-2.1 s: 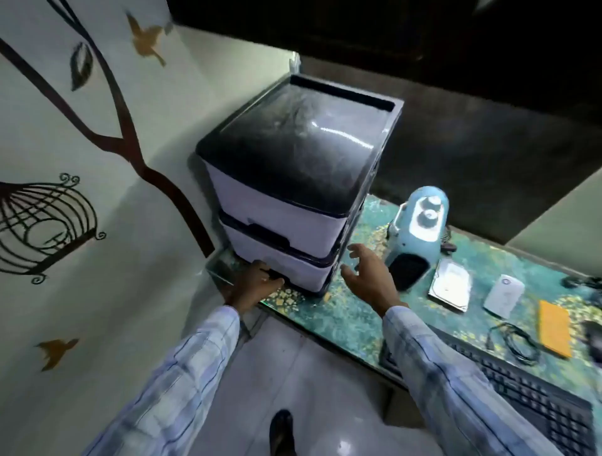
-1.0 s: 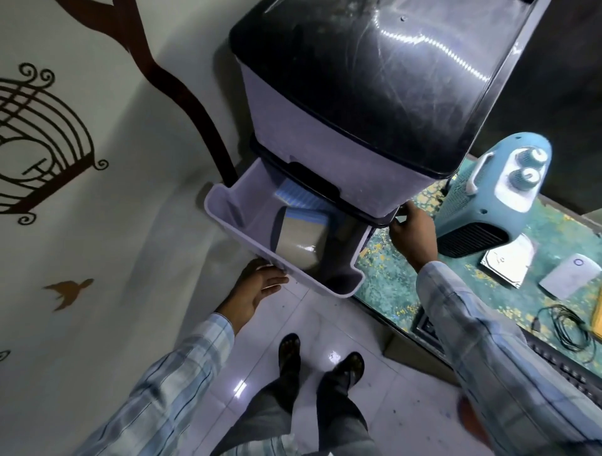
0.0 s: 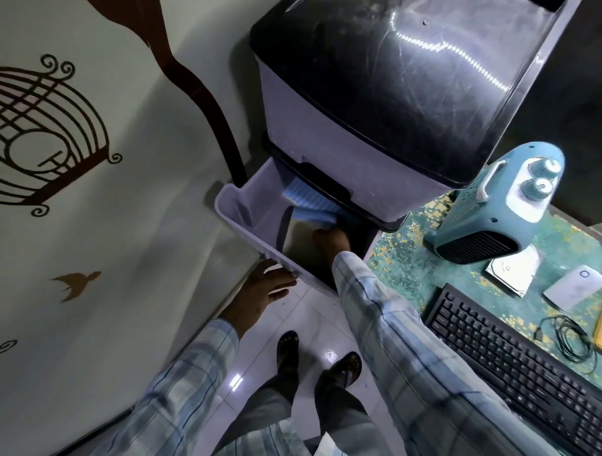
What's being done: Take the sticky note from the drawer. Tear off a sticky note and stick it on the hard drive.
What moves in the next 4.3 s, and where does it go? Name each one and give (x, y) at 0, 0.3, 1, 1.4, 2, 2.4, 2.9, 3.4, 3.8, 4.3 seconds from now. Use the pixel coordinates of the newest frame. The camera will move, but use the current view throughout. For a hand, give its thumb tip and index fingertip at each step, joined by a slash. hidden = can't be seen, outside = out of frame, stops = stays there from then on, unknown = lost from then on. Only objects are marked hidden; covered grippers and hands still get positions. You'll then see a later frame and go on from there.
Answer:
lavender plastic drawer: (287, 230) (285, 230) (282, 195) (331, 213) stops
beige sheet of blue sticky notes: (303, 237) (290, 236) (409, 251) (488, 295) (536, 354) (547, 369) (541, 375) (546, 370) (561, 376) (592, 372)
left hand: (293, 275)/(285, 264) (296, 273)/(291, 262) (314, 233)/(315, 231) (355, 248)/(356, 252) (499, 329)/(499, 322) (523, 340)/(524, 312) (535, 348)/(531, 344) (533, 338)/(527, 338) (526, 319)/(525, 322) (524, 316)/(519, 320)
right hand: (316, 233)/(324, 236) (306, 233)/(308, 238) (419, 265)/(427, 269) (484, 308)/(491, 309) (541, 357)/(543, 355) (540, 357)/(537, 353) (527, 352)/(522, 346) (522, 349)/(522, 344) (539, 346)/(557, 338) (532, 322)/(536, 325)

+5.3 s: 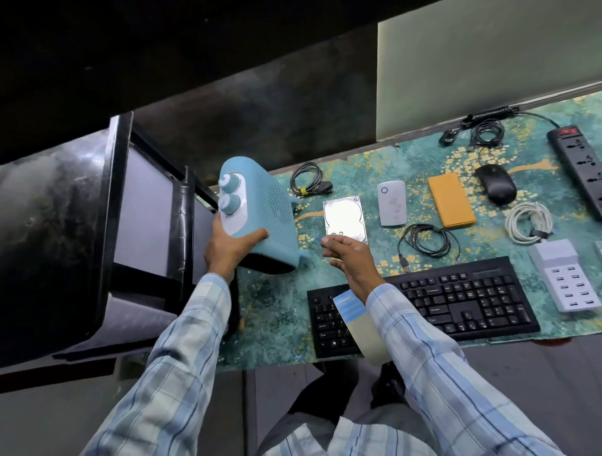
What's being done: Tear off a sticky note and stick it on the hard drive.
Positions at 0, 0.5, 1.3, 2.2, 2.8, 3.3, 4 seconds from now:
beige sheet of blue sticky notes: (361, 326) (361, 326) (361, 326) (361, 326) (361, 326) (361, 326) (374, 326)
light blue fan heater: (259, 214) (260, 228) (271, 246) (268, 246) (260, 225) (270, 213) (278, 214)
small blue sticky note: (327, 244) (322, 224) (310, 226) (305, 225) hidden hidden hidden
left hand: (267, 230)/(230, 212) (236, 250)/(240, 245) (238, 284)/(253, 273) (235, 281)/(251, 274) (251, 246)/(234, 236) (287, 231)/(243, 206) (322, 295)/(287, 280)
right hand: (323, 240)/(322, 241) (324, 227)/(319, 226) (311, 226)/(313, 224) (302, 226)/(307, 228) (302, 255)/(309, 253) (308, 250)/(317, 251) (383, 282)/(385, 276)

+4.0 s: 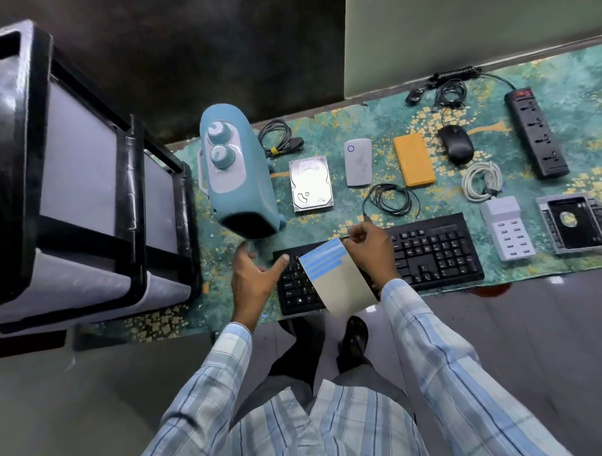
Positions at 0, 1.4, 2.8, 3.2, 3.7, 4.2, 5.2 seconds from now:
beige sheet of blue sticky notes: (337, 278) (340, 289) (345, 261) (343, 255) stops
small blue sticky note: hidden hidden hidden (336, 221) (328, 208) (326, 189) hidden
left hand: (287, 256)/(251, 242) (333, 260)/(328, 258) (334, 238)/(333, 240) (331, 223)/(330, 226) (324, 217)/(325, 222) (316, 211)/(315, 214) (309, 227)/(312, 226)
right hand: (347, 242)/(349, 236) (336, 263)/(336, 265) (346, 244)/(364, 257) (345, 233)/(352, 215) (329, 215)/(331, 214) (327, 194)/(328, 201) (308, 184)/(330, 185)

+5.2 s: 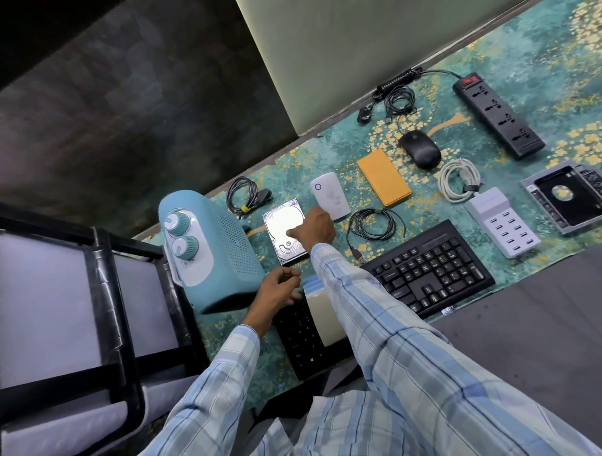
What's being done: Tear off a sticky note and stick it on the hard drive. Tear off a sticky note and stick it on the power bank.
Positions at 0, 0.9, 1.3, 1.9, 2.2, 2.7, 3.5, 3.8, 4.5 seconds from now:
beige sheet of blue sticky notes: (325, 310) (340, 307) (340, 308) (343, 309) (343, 307) (344, 305) (350, 307) (354, 307) (340, 303)
left hand: (296, 280)/(300, 276) (324, 294)/(314, 286) (330, 291)/(327, 281) (333, 283)/(330, 282) (334, 283)/(333, 282) (330, 281)/(330, 281) (334, 294)/(331, 284) (340, 294)/(335, 281) (334, 279)/(332, 278)
right hand: (285, 233)/(307, 227) (344, 289)/(353, 281) (334, 289)/(344, 295) (339, 285)/(337, 285) (339, 285)/(338, 284) (342, 286)/(341, 285) (367, 288)/(373, 273) (356, 287)/(365, 273) (340, 284)/(346, 290)

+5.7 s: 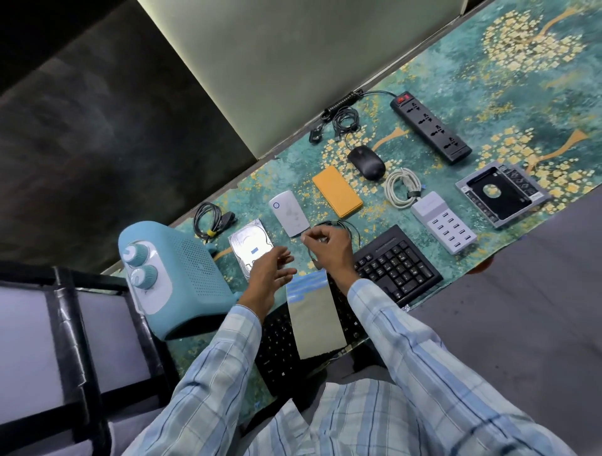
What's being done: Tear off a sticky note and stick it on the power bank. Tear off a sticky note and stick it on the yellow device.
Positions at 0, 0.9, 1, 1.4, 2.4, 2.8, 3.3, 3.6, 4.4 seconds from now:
beige sheet of blue sticky notes: (314, 314) (314, 314) (314, 314) (314, 314) (313, 310) (313, 314) (305, 307) (305, 305) (311, 308)
small blue sticky note: (300, 238) (287, 207) stops
left hand: (286, 250)/(290, 255) (269, 231)/(278, 224) (268, 232)/(279, 224) (266, 232)/(281, 225) (287, 295)/(283, 285) (294, 302)/(290, 289) (296, 291)/(295, 284) (299, 290)/(295, 284) (288, 280)/(290, 286)
right hand: (304, 238)/(304, 239) (288, 206)/(290, 208) (287, 205)/(288, 207) (285, 205)/(289, 206) (334, 282)/(334, 280) (308, 302)/(326, 288) (308, 292)/(309, 291) (304, 290)/(306, 291) (305, 293)/(324, 300)

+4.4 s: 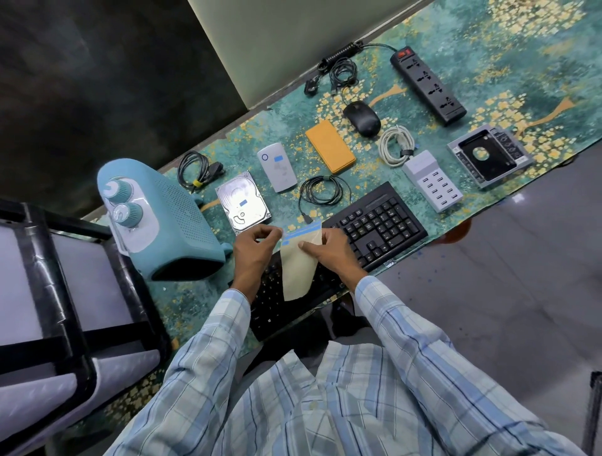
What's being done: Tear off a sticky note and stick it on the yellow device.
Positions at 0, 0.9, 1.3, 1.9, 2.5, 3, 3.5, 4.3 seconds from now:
beige sheet of blue sticky notes: (299, 260) (319, 259) stops
yellow rectangular device: (330, 146) (330, 146) (330, 146) (327, 143) (323, 151) (328, 153) (329, 153) (336, 133)
small blue sticky note: (280, 232) (334, 197) (359, 164) (348, 154) (337, 143) (328, 147) (326, 151) hidden
left hand: (279, 229)/(280, 235) (322, 195)/(327, 203) (345, 169)/(335, 165) (334, 141)/(316, 145) (325, 164)/(324, 160) (330, 169)/(330, 161) (331, 171)/(327, 162) (341, 163)/(332, 149)
right hand: (295, 243)/(313, 251) (342, 196)/(342, 198) (360, 165)/(359, 171) (355, 148)/(352, 149) (341, 144)/(340, 145) (329, 146)/(331, 150) (326, 147)/(348, 151) (336, 149)/(336, 156)

